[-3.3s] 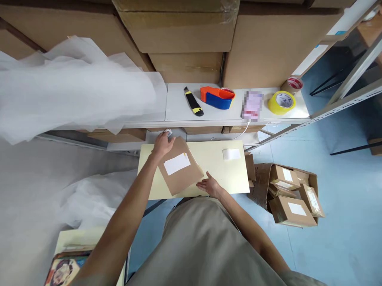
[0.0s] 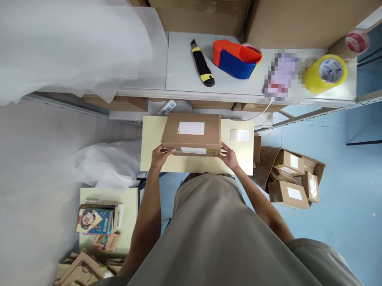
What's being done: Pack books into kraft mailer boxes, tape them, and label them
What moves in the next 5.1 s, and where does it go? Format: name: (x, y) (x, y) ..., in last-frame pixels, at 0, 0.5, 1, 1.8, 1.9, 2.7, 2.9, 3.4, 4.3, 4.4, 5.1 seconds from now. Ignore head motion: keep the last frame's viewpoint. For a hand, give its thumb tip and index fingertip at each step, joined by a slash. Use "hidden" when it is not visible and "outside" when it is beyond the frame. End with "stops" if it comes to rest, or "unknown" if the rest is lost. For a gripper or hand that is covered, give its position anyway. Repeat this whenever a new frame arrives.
white shipping label: (240, 135) (240, 135) (243, 132) (261, 131) (263, 132) (263, 139) (263, 140) (263, 146) (247, 152) (245, 153) (221, 165)
left hand: (176, 150)/(171, 147) (196, 160)/(190, 161) (239, 154)/(236, 151) (254, 135)/(256, 136) (253, 136)/(255, 135) (249, 141)/(250, 132) (253, 139)/(251, 135) (258, 146)/(249, 152) (242, 168)/(235, 169) (241, 168)/(233, 169) (224, 170)/(221, 173)
right hand: (216, 153)/(218, 140) (228, 146)/(229, 142) (240, 133)/(240, 136) (261, 132)/(262, 130) (262, 132)/(263, 131) unknown

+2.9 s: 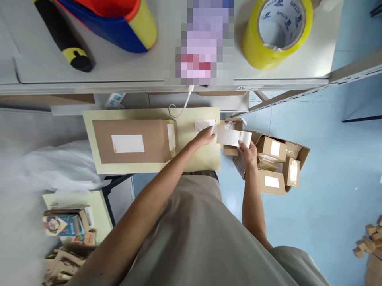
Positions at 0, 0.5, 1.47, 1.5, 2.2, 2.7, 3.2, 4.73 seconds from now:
white shipping label: (215, 142) (206, 154) (170, 172) (166, 173) (110, 205) (173, 192) (247, 175) (275, 191)
label backing paper: hidden hidden hidden hidden (178, 163) (188, 164) (209, 140) (234, 139)
left hand: (216, 134)/(216, 129) (193, 158)/(191, 162) (150, 201)/(151, 197) (147, 202)/(149, 197) (112, 213)/(122, 209) (164, 188)/(165, 186) (195, 152)/(195, 152) (246, 148)/(244, 148)

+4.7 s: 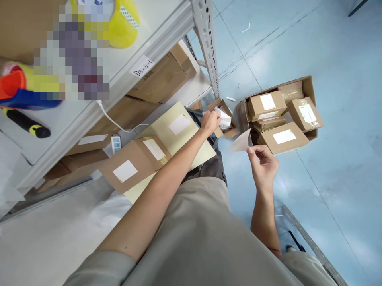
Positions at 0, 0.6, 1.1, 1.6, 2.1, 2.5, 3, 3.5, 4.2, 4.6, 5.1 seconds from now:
white shipping label: (242, 141) (230, 141) (161, 157) (127, 182) (100, 196) (96, 201) (111, 191) (123, 175) (128, 171) stops
left hand: (221, 119)/(221, 120) (215, 129)/(216, 129) (152, 161)/(158, 164) (112, 191)/(125, 190) (78, 209)/(95, 202) (72, 215)/(88, 206) (100, 195)/(108, 193) (114, 182)/(120, 181) (117, 178)/(123, 177) stops
right hand: (249, 149)/(248, 153) (233, 147)/(233, 151) (159, 169)/(165, 171) (119, 203)/(125, 197) (113, 194)/(126, 187) (106, 199)/(122, 193) (113, 193)/(128, 188) (127, 173)/(140, 171) (138, 167)/(144, 167) (138, 168)/(143, 168) (125, 165)/(131, 163)

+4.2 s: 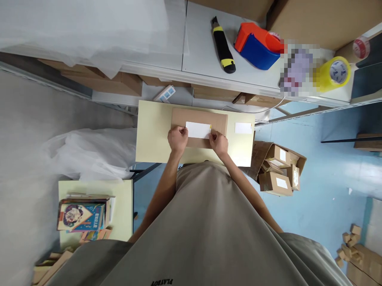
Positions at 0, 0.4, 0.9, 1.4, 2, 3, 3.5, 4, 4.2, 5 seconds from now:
white shipping label: (198, 130) (198, 131) (196, 130) (186, 129) (181, 130) (185, 131) (186, 130) (190, 130) (192, 132) (192, 133)
left hand: (185, 129)/(186, 131) (185, 129)/(186, 132) (185, 129)/(186, 132) (184, 129)/(185, 132) (185, 135)/(185, 135) (183, 135)/(183, 134) (183, 135)/(183, 133) (183, 135)/(183, 134) (183, 136)/(183, 134) (173, 137)/(172, 136)
right hand: (210, 134)/(210, 137) (210, 135)/(211, 137) (204, 125)/(205, 126) (187, 124)/(191, 133) (183, 123)/(190, 132) (197, 122)/(197, 133) (190, 124)/(191, 134) (193, 129)/(194, 138) (207, 126)/(205, 136) (215, 134)/(216, 143)

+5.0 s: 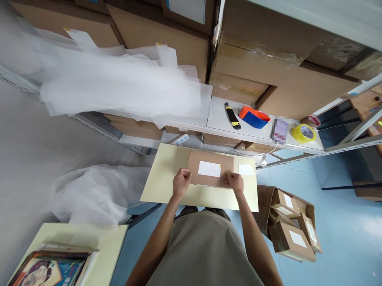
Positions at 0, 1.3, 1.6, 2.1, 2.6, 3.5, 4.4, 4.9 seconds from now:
taped kraft mailer box: (210, 169) (221, 199) (257, 217) (306, 227) (304, 224) (300, 219) stops
white shipping label: (209, 169) (228, 181) (268, 202) (318, 216) (315, 217) (311, 219) stops
left hand: (189, 174)/(188, 173) (215, 206)/(207, 202) (263, 226)/(253, 221) (312, 237)/(309, 232) (314, 254)/(311, 253) (265, 259)/(257, 242) outside outside
right hand: (225, 172)/(226, 181) (263, 210)/(259, 202) (314, 240)/(306, 229) (372, 266)/(363, 258) unknown

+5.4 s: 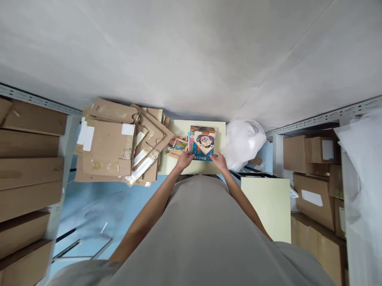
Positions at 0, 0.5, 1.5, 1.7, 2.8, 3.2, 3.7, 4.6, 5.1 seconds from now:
small orange picture book: (178, 147) (180, 148) (207, 177) (227, 192) (308, 268) (322, 285) (322, 281) (316, 281) outside
left hand: (195, 155)/(195, 153) (179, 154)/(173, 146) (203, 175)/(203, 157) (216, 182)/(218, 171) outside/(307, 279) outside/(320, 272) outside/(314, 269) outside/(318, 267) outside/(327, 285)
right hand: (211, 156)/(211, 155) (209, 156)/(209, 155) (209, 187)/(209, 188) (229, 205)/(227, 205) outside/(309, 271) outside outside outside outside

